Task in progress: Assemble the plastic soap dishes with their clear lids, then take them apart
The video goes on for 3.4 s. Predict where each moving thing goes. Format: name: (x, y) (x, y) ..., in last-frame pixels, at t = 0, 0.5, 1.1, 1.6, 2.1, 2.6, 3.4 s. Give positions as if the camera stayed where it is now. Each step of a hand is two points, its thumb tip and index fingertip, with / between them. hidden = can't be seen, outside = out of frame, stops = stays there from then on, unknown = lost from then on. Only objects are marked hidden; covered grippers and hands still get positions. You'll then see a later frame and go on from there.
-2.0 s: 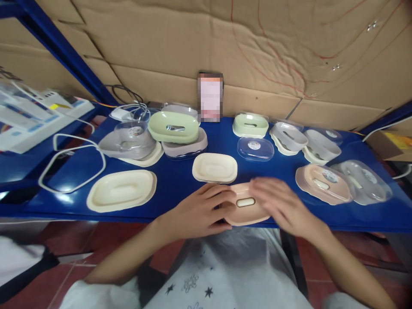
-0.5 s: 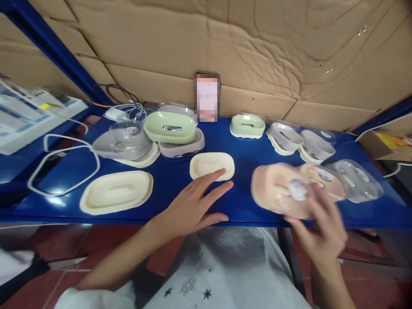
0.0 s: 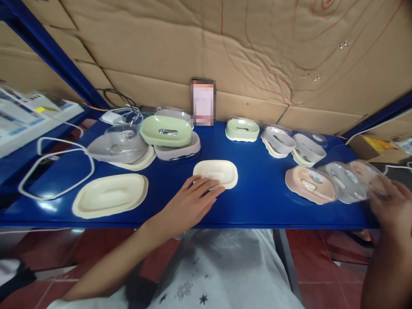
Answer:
pink soap dish tray: (367, 177) (353, 171) stops
clear lid with sticker: (367, 173) (354, 167) stops
cream soap dish base: (216, 174) (221, 181) (223, 188) (225, 199) (223, 195) stops
lavender soap dish tray: (279, 139) (279, 139) (268, 156) (226, 180) (221, 179) stops
clear lid with sticker: (243, 124) (243, 124) (243, 124) (243, 124) (243, 124) (239, 123) (221, 177)
cream soap dish base: (274, 151) (274, 151) (266, 170) (264, 166) stops
left hand: (213, 199)/(224, 191) (213, 198)/(220, 189) (217, 202)/(224, 188) (216, 200)/(215, 189) (212, 196)/(211, 188) (212, 195)/(211, 189) (216, 196)/(210, 167)
right hand: (365, 180)/(378, 170) (338, 148)/(336, 138) (278, 166)/(275, 159) (244, 204)/(231, 193) (239, 180)/(228, 171) (242, 130)/(242, 120) (234, 194)/(230, 177)

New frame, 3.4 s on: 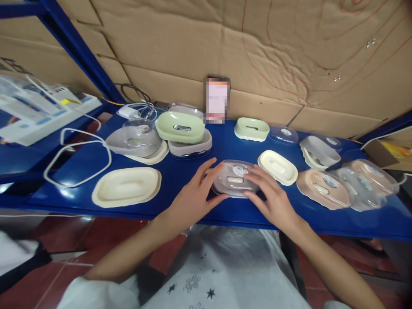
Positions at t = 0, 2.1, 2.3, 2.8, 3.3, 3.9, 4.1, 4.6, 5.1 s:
pink soap dish tray: (374, 177) (374, 177) (361, 159) stops
clear lid with sticker: (375, 173) (375, 173) (362, 156) stops
lavender soap dish tray: (236, 180) (391, 199) stops
clear lid with sticker: (236, 175) (392, 194) stops
cream soap dish base: (277, 167) (277, 167) (283, 168) (248, 156) (244, 149) (239, 150) stops
lavender soap dish tray: (321, 151) (321, 151) (321, 151) (307, 145) (277, 158) (252, 184) (252, 189) (253, 184) (251, 185)
cream soap dish base: (313, 163) (313, 163) (313, 163) (310, 159) (272, 168) (252, 199) (252, 205) (253, 199) hidden
clear lid with sticker: (284, 135) (284, 135) (284, 135) (284, 135) (284, 135) (284, 135) (276, 132) (277, 158) (251, 180)
left hand: (227, 194)/(224, 165) (239, 196)/(246, 185) (271, 191)/(282, 176) (247, 178)/(248, 168) (249, 174)/(260, 155) (237, 200)/(236, 195) (238, 206)/(236, 198) (238, 198)/(249, 170) (241, 200)/(251, 170)
right hand: (246, 193)/(243, 175) outside (343, 159)/(349, 149) (293, 150)/(303, 140) (271, 173)/(269, 161) (279, 151)/(269, 141) (275, 142)/(273, 126) (271, 174)/(266, 152) (250, 202)/(243, 175)

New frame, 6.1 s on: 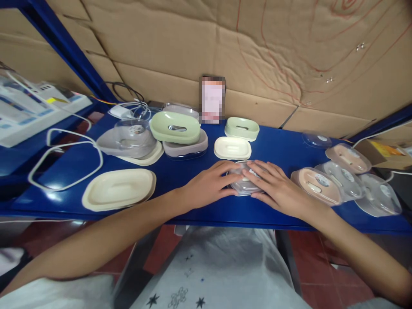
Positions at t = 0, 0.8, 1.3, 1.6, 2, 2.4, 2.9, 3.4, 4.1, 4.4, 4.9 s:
cream soap dish base: (232, 149) (232, 149) (232, 149) (232, 149) (232, 149) (232, 148) (230, 158) (234, 166) (232, 166) (229, 174) (233, 178)
lavender soap dish tray: (246, 179) (247, 182) (246, 186) (244, 184) (247, 185) (264, 171) (287, 141) stops
clear lid with sticker: (246, 176) (247, 179) (245, 182) (244, 180) (247, 181) (265, 167) (287, 137) stops
clear lid with sticker: (318, 140) (318, 140) (318, 140) (318, 140) (318, 140) (318, 140) (317, 138) (298, 139) (268, 137) (254, 150) (262, 156)
left hand: (237, 192)/(243, 180) (237, 199)/(237, 185) (232, 198)/(242, 186) (229, 193)/(235, 182) (230, 196)/(236, 187) (228, 180)/(232, 163) (226, 179)/(230, 173) (226, 183)/(232, 181) (227, 184)/(232, 181) (227, 189)/(225, 187) (229, 194)/(231, 190)
right hand: (253, 193)/(242, 171) (252, 195)/(241, 177) (252, 205)/(245, 179) (260, 198)/(254, 179) (260, 203)/(257, 184) (273, 184)/(268, 167) (308, 132)/(310, 126) (295, 145)/(299, 133) (274, 149)/(273, 127) (260, 162)/(259, 139) (261, 155)/(258, 137)

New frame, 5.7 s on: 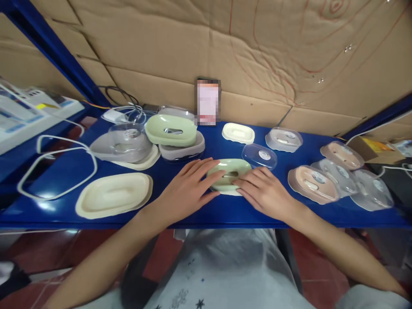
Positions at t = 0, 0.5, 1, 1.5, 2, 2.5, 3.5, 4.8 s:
cream soap dish base: (230, 191) (230, 195) (229, 200) (229, 201) (227, 200) hidden hidden hidden
clear lid with sticker: (259, 156) (259, 156) (249, 165) (230, 182) (228, 181) (259, 159) (283, 150) (283, 150)
green soap dish tray: (229, 175) (230, 180) (228, 185) (230, 186) (228, 186) (257, 162) (282, 153) (282, 153)
cream soap dish base: (238, 133) (238, 133) (238, 133) (238, 133) (238, 133) (238, 133) (232, 161) (233, 190)
green soap dish tray: (171, 130) (171, 130) (171, 130) (171, 130) (171, 130) (171, 130) (170, 140) (234, 174)
left hand: (217, 189)/(225, 173) (217, 194)/(221, 187) (221, 201)/(219, 170) (224, 204)/(223, 169) (220, 201)/(223, 166) (221, 198)/(222, 165) (170, 157)/(176, 145) (219, 196)/(232, 183)
right hand: (241, 190)/(235, 185) (247, 191)/(239, 175) (261, 182)/(255, 163) (239, 202)/(230, 186) (237, 200)/(223, 187) (267, 177)/(258, 163) (238, 174)/(225, 167) (252, 191)/(243, 178)

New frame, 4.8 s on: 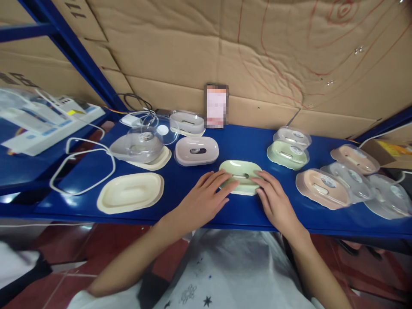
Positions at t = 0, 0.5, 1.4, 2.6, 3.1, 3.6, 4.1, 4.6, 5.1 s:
pink soap dish tray: (355, 160) (355, 160) (355, 160) (355, 156) (347, 151) stops
clear lid with sticker: (356, 156) (356, 156) (356, 156) (357, 153) (348, 147) stops
lavender soap dish tray: (387, 197) (387, 197) (387, 197) hidden (380, 183) (373, 182) (359, 180) stops
clear lid with sticker: (388, 194) (388, 194) (388, 194) hidden (382, 180) (374, 179) (360, 176) stops
green soap dish tray: (241, 175) (238, 178) (238, 189) (259, 146) (275, 141) (270, 141) stops
clear lid with sticker: (142, 139) (142, 139) (237, 183) (260, 143) (276, 138) (271, 138) stops
lavender soap dish tray: (196, 151) (196, 151) (196, 151) (196, 151) (196, 151) (199, 149) (241, 182) (245, 182) (231, 195)
cream soap dish base: (131, 192) (131, 192) (131, 192) (131, 192) (131, 192) (131, 192) (131, 192) (162, 199) (192, 203)
left hand: (226, 196)/(238, 184) (188, 173)/(201, 158) (223, 205)/(244, 192) (255, 156)/(261, 146) (278, 162)/(283, 142) (223, 173)/(230, 152) (232, 196)/(237, 192) (154, 219)/(168, 209) (217, 210)/(220, 202)
right hand: (258, 192)/(250, 179) (252, 196)/(245, 184) (251, 205)/(265, 176) (333, 148)/(335, 143) (371, 185)/(373, 182) unknown

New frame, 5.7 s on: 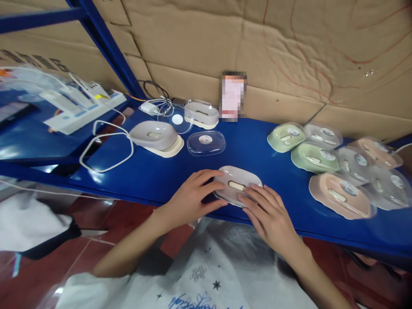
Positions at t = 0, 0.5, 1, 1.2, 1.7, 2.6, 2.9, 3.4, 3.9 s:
lavender soap dish tray: (238, 185) (242, 184) (245, 185) (246, 185) (245, 185) (335, 135) (333, 130) stops
clear lid with sticker: (206, 143) (216, 156) (245, 180) (246, 180) (246, 180) (336, 131) (335, 127) stops
cream soap dish base: (236, 203) (241, 201) (244, 201) (245, 201) (245, 201) hidden hidden hidden hidden
lavender soap dish tray: (153, 135) (153, 135) (153, 135) (153, 135) (153, 135) (155, 143) (215, 167) (264, 172) (245, 185)
cream soap dish base: (169, 149) (169, 149) (169, 149) (169, 149) (169, 149) (169, 149) (169, 149) (211, 170) (241, 201)
left hand: (223, 197)/(226, 186) (210, 167)/(214, 157) (234, 201)/(240, 192) (233, 200)/(240, 193) (232, 201)/(240, 197) (175, 159)/(176, 144) (220, 188)/(234, 184) (202, 189)/(217, 179) (227, 196)/(233, 187)
right hand: (249, 210)/(238, 197) (255, 206)/(259, 180) (256, 204)/(258, 181) (258, 203)/(259, 182) (259, 204)/(257, 183) (335, 149)/(348, 127) (264, 189)/(261, 165) (264, 194)/(261, 177) (242, 207)/(240, 189)

